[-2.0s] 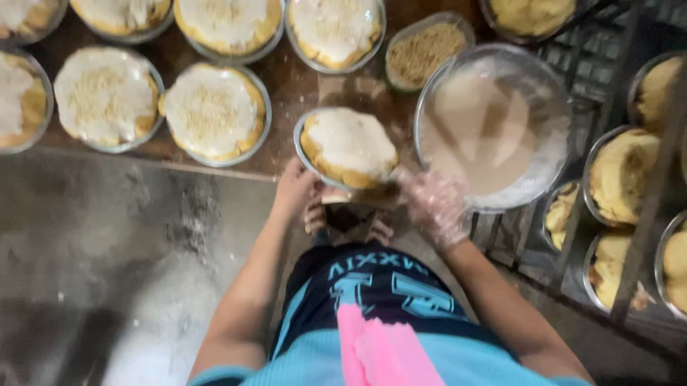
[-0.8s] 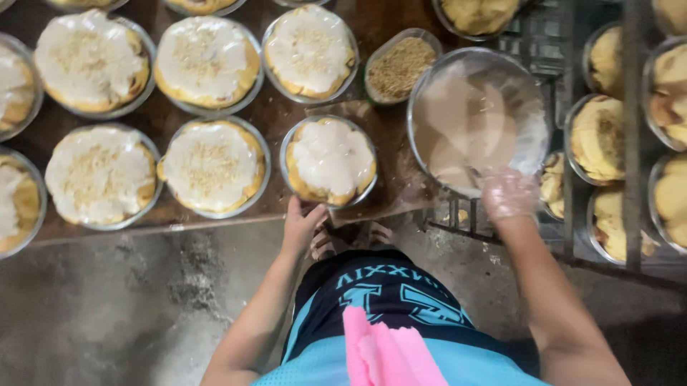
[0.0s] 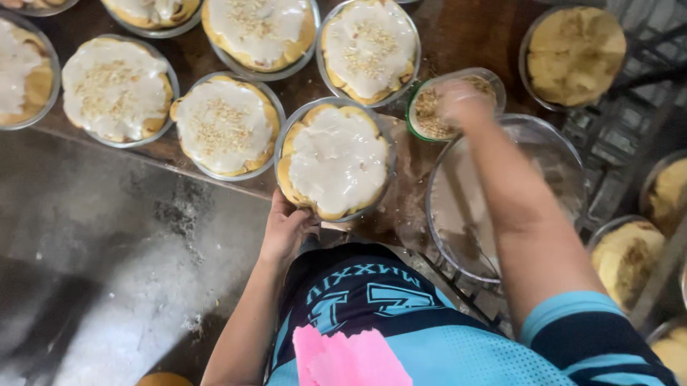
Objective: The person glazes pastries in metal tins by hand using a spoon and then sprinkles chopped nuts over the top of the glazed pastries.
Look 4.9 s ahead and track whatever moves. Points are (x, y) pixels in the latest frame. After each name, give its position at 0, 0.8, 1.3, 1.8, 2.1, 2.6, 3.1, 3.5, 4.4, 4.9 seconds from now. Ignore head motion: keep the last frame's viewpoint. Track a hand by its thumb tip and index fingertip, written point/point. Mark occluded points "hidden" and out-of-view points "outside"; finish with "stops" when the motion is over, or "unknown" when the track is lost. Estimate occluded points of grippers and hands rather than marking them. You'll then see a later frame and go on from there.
glazed pastry in a metal tin: (335, 160) (361, 150) (350, 147) (349, 145) (350, 143) (340, 135) (346, 137) (341, 135) (347, 143) (346, 147)
left hand: (309, 212)/(298, 182) (323, 195)/(318, 167) (316, 197)/(311, 169) (313, 197)/(307, 163) (312, 196)/(305, 162) (307, 195)/(298, 161) (314, 194)/(305, 160) (314, 195)/(304, 164) stops
right hand: (446, 105)/(441, 89) (363, 144)/(353, 138) (381, 127)/(362, 117) (370, 156)/(338, 141) (392, 111)/(378, 102) (419, 111)/(426, 109) (356, 142)/(349, 138) (343, 174)/(343, 155) (434, 127)/(443, 117) (430, 107)/(429, 100)

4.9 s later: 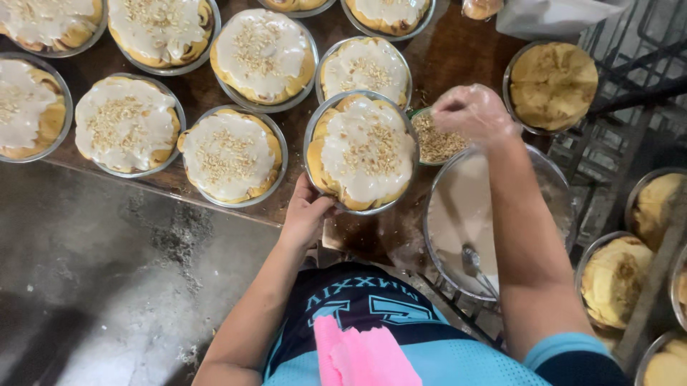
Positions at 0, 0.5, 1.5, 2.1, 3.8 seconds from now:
glazed pastry in a metal tin: (361, 152) (379, 153) (394, 72) (370, 62) hidden
pale pastry with a central swirl: (553, 86) (553, 86) (553, 86) (553, 86) (447, 197)
round metal tin: (550, 88) (550, 88) (550, 88) (550, 88) (443, 205)
left hand: (332, 197)/(325, 170) (341, 195)/(339, 169) (372, 102)/(368, 88) (355, 93)/(348, 83) (370, 217)/(373, 207)
right hand: (435, 118)/(434, 113) (385, 128)/(380, 124) (486, 83)/(484, 71) (434, 2)/outside (465, 239)/(461, 232)

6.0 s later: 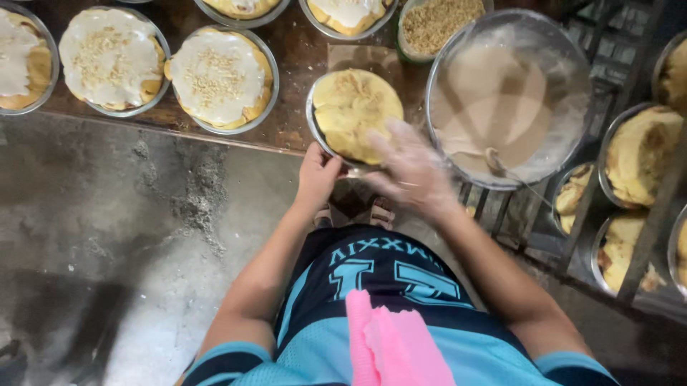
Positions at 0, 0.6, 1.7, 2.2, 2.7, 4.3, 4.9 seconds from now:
pale pastry with a central swirl: (357, 115) (292, 133) (312, 146) (374, 172) (475, 194) stops
round metal tin: (352, 121) (281, 148) (315, 154) (376, 173) (480, 197) stops
golden swirl pastry: hidden hidden (683, 191) (683, 191) (683, 191) (545, 219) (677, 292)
round metal tin: hidden hidden (676, 193) (676, 193) (676, 193) (539, 221) (670, 266)
left hand: (340, 159)/(337, 154) (323, 166)/(320, 159) (301, 203)/(297, 194) (320, 204)/(316, 200) (352, 226)/(353, 223) (507, 236)/(510, 234) (649, 300)/(635, 288)
right hand: (376, 176)/(381, 136) (351, 163)/(319, 140) (356, 164)/(356, 142) (387, 223)/(378, 199) (495, 286)/(497, 279) (624, 273)/(614, 262) (625, 324)/outside

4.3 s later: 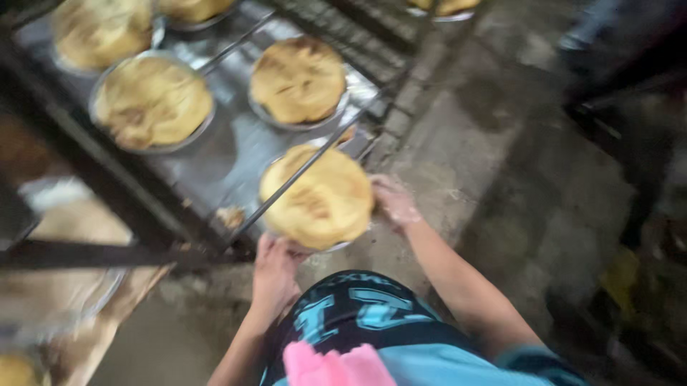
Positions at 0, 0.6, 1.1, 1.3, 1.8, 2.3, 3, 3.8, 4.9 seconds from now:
golden swirl pastry: (317, 196) (383, 176) (414, 180) (374, 193) (280, 195) (211, 174) stops
round metal tin: (317, 200) (359, 170) (359, 179) (356, 190) (273, 201) (211, 183) stops
browned swirl pastry: (298, 80) (298, 80) (298, 80) (298, 80) (298, 80) (313, 101) (423, 181) (383, 199) (349, 115)
round metal tin: (298, 88) (298, 88) (298, 88) (298, 88) (298, 88) (315, 108) (398, 180) (371, 181) (348, 122)
left hand: (286, 244)/(290, 240) (354, 211)/(344, 211) (333, 203)/(339, 199) (324, 218)/(331, 208) (266, 248)/(268, 232) (258, 238)/(260, 228) (377, 212)/(372, 211) (335, 208)/(339, 203) (208, 292)/(222, 287)
right hand: (369, 187)/(364, 184) (374, 229)/(404, 175) (452, 212)/(434, 182) (420, 197)/(412, 176) (352, 131)/(349, 120) (365, 133)/(364, 133) (396, 242)/(441, 186) (443, 195)/(428, 182) (384, 154)/(386, 156)

